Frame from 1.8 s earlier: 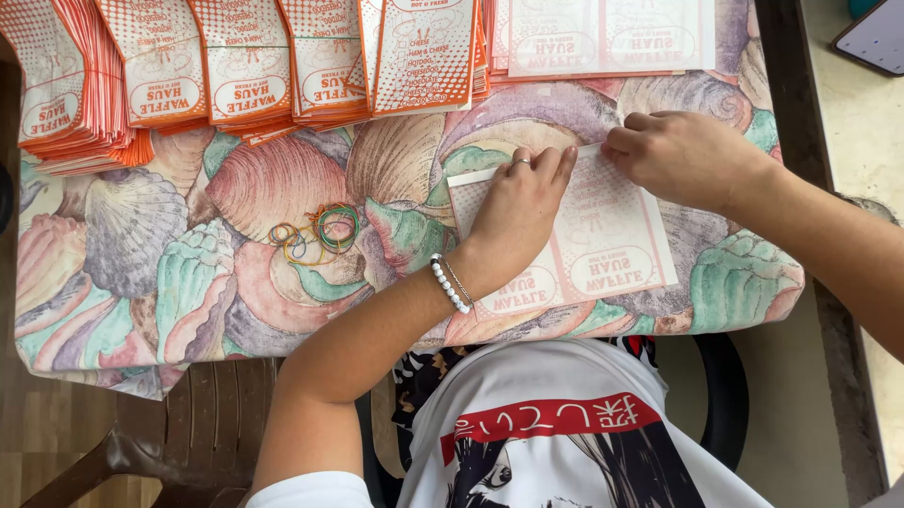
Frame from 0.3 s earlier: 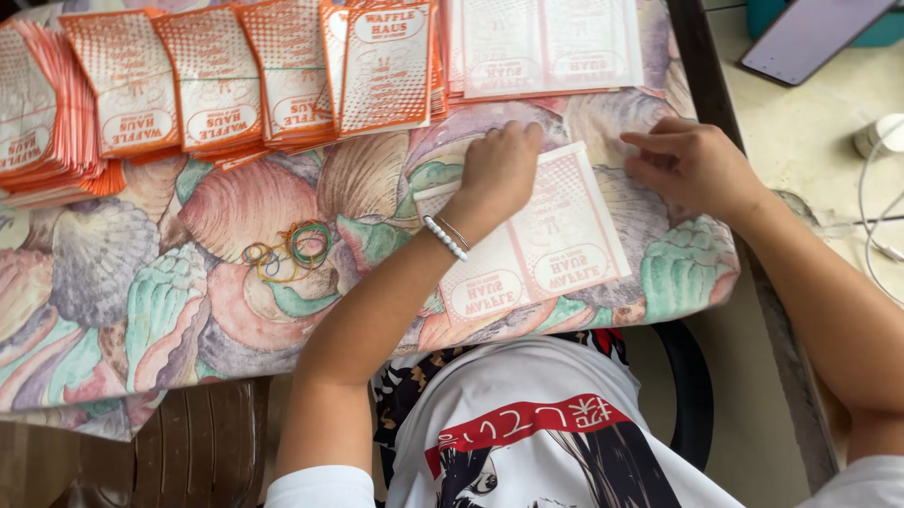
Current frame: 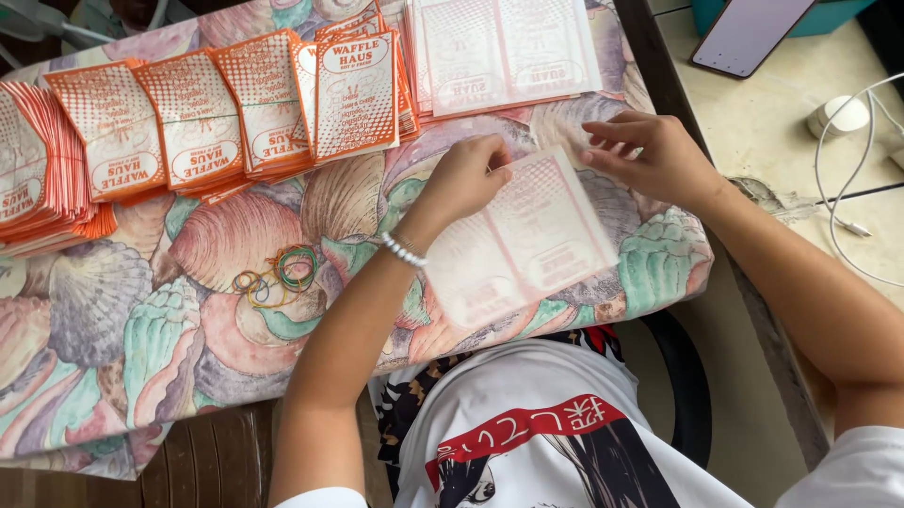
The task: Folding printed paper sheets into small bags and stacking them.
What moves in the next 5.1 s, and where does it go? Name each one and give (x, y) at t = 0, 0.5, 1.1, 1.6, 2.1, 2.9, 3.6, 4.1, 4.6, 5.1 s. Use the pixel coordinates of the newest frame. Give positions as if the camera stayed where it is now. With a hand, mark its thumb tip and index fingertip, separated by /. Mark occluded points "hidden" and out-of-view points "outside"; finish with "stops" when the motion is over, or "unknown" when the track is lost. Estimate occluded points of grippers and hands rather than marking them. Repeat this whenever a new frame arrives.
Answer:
printed paper sheet (orange Waffle Haus bag): (514, 237) (473, 199) (445, 302) (479, 276) (491, 261) stops
left hand: (506, 174)/(505, 166) (399, 190)/(409, 177) (402, 283)/(384, 322) (393, 240)/(392, 217) (415, 240)/(405, 214) (414, 240)/(403, 210) (415, 240)/(402, 204) (429, 226)/(436, 191) stops
right hand: (585, 161)/(583, 128) (471, 143)/(482, 118) (395, 245)/(381, 203) (415, 202)/(415, 196) (417, 205)/(421, 193) (442, 200)/(451, 202) (443, 202)/(452, 204) (451, 197)/(461, 200) (458, 198)/(470, 201) (483, 195)/(488, 193)

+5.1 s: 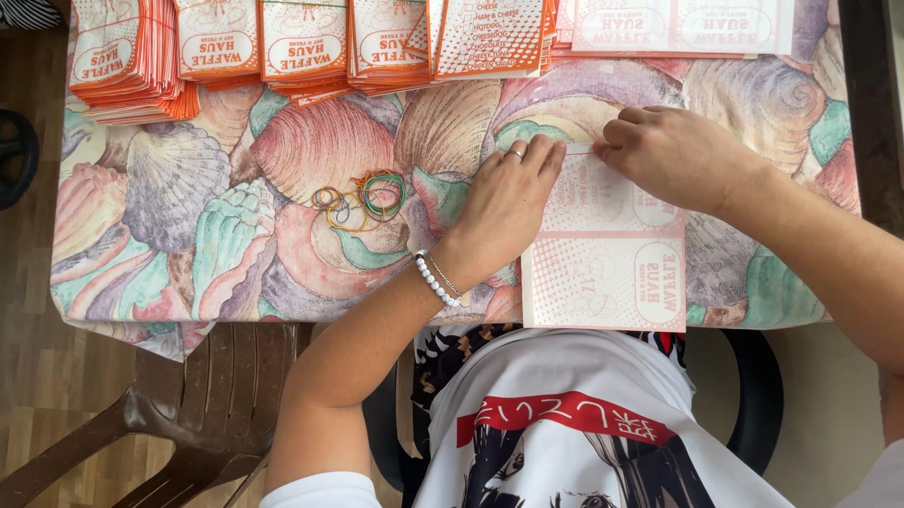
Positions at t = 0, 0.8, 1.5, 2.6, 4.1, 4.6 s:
printed paper sheet (orange Waffle Haus bag): (605, 236) (602, 236) (602, 236) (604, 234) (704, 154) (667, 219)
left hand: (542, 181)/(561, 146) (547, 179)/(567, 148) (559, 180)/(589, 143) (570, 161)/(592, 147) (591, 162)/(599, 147) (643, 133)/(657, 149)
right hand: (612, 155)/(618, 154) (617, 159)/(609, 149) (651, 155)/(650, 153) (746, 139)/(698, 152) (736, 148)/(754, 118) (768, 183)/outside

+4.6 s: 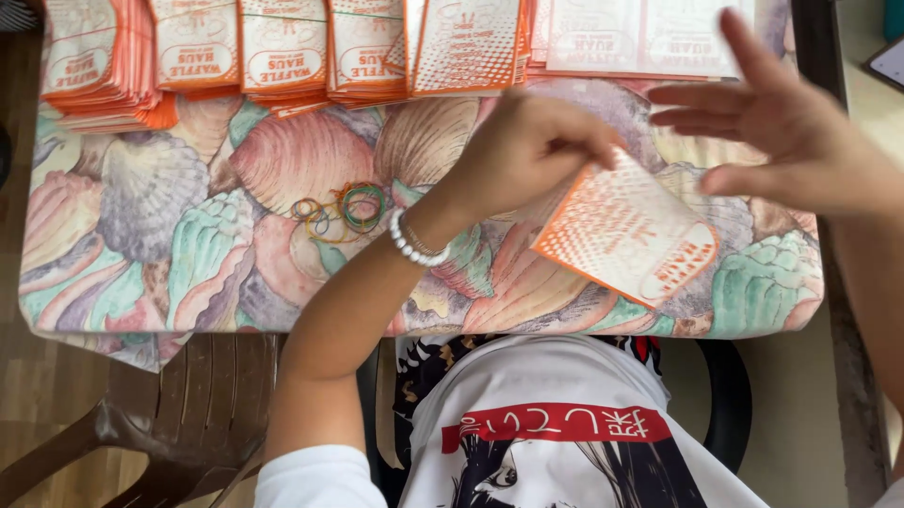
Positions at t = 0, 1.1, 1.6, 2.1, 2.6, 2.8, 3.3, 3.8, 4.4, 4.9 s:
printed paper sheet (orange Waffle Haus bag): (624, 230) (643, 88) (597, 158) (663, 133) (660, 148) (661, 147) (656, 150) (667, 141) (622, 210) (593, 197)
left hand: (602, 149)/(614, 164) (657, 36)/(668, 22) (657, 88)/(647, 83) (675, 74)/(667, 65) (693, 93)/(703, 55) (691, 86)/(701, 56) (690, 88)/(686, 64) (666, 70)/(662, 67) (551, 177)/(546, 177) (509, 247)/(513, 232)
right hand: (716, 198)/(731, 18) (678, 177)/(711, 109) (664, 226)/(645, 216) (742, 183)/(795, 10) (728, 128)/(766, 81) (733, 129)/(768, 80) (725, 136)/(758, 80) (763, 99)/(782, 81) (571, 199)/(602, 143) (566, 247)/(567, 246)

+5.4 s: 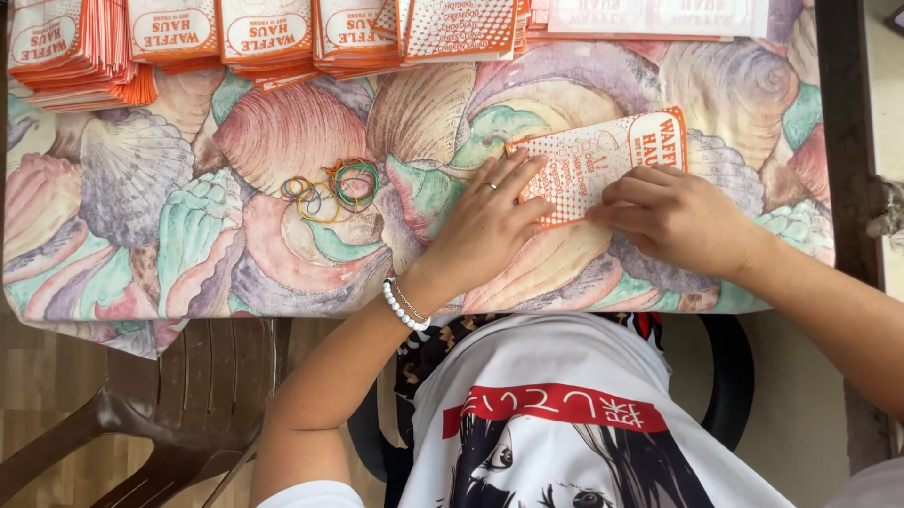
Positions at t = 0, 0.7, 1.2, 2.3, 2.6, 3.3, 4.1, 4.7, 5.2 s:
printed paper sheet (orange Waffle Haus bag): (599, 168) (599, 168) (593, 168) (595, 168) (595, 172) (586, 93) outside stops
few unfolded printed paper sheets: (657, 16) (657, 16) (657, 16) (657, 16) (657, 16) (657, 16) outside outside outside
left hand: (541, 226)/(550, 210) (537, 230)/(550, 174) (539, 230)/(547, 175) (539, 231)/(549, 175) (535, 232)/(546, 174) (519, 123)/(512, 118) (648, 80)/(643, 85) (640, 11)/(643, 30) outside/(648, 7)
right hand: (616, 216)/(591, 214) (620, 215)/(597, 212) (554, 178)/(553, 148) (638, 177)/(571, 156) (661, 118)/(605, 122) (668, 38)/outside outside (667, 48)/(669, 17) (687, 13)/(686, 14)

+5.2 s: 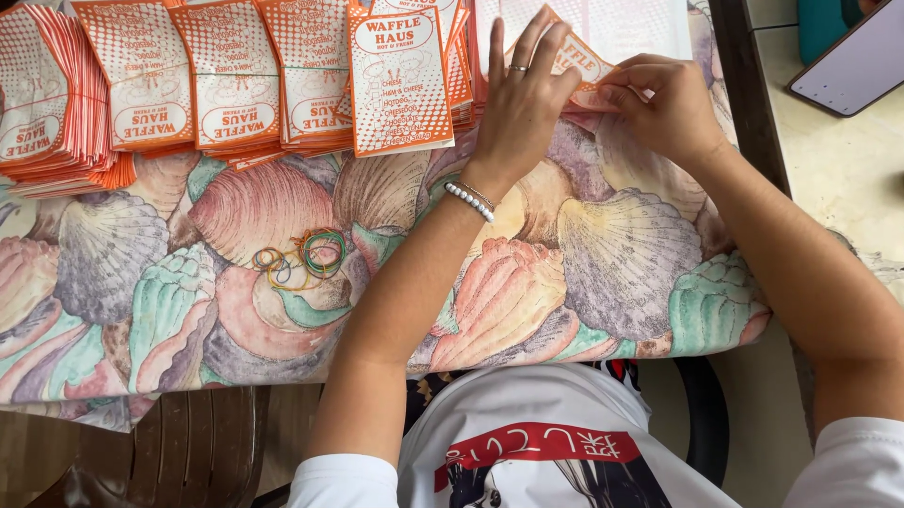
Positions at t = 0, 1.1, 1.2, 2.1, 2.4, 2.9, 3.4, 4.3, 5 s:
few unfolded printed paper sheets: (586, 42) (595, 39) (608, 33) (544, 225) (576, 214) (575, 204) (580, 194) (549, 213) (546, 209)
left hand: (567, 80)/(567, 86) (562, 81)/(565, 78) (551, 81)/(568, 71) (485, 188)/(498, 188) (488, 208)/(473, 154) (456, 192)/(427, 231) (454, 192)/(453, 165) (453, 224)/(445, 212) (429, 209)/(438, 196)
right hand: (605, 87)/(604, 88) (637, 39)/(641, 40) (676, 14)/(678, 36) (562, 344)/(567, 295) (658, 217)/(770, 96) (662, 186)/(679, 160) (657, 183)/(668, 178) (635, 210)/(653, 133) (625, 191)/(668, 113)

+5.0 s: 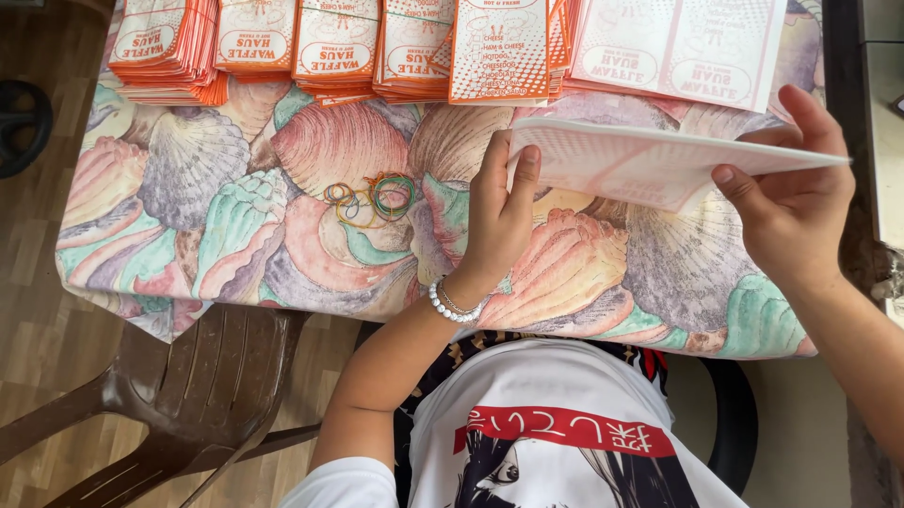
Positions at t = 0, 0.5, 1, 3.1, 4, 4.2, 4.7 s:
few unfolded printed paper sheets: (657, 161) (656, 152) (647, 137) (633, 146) (624, 157) (625, 155) (636, 136)
left hand: (532, 150)/(538, 142) (524, 150)/(528, 164) (518, 148)/(526, 129) (518, 146)/(527, 138) (503, 130)/(512, 149) (500, 127)/(517, 131) (508, 127)/(521, 123)
right hand: (720, 170)/(787, 93) (716, 156)/(786, 76) (714, 153)/(777, 80) (700, 160)/(743, 103) unknown

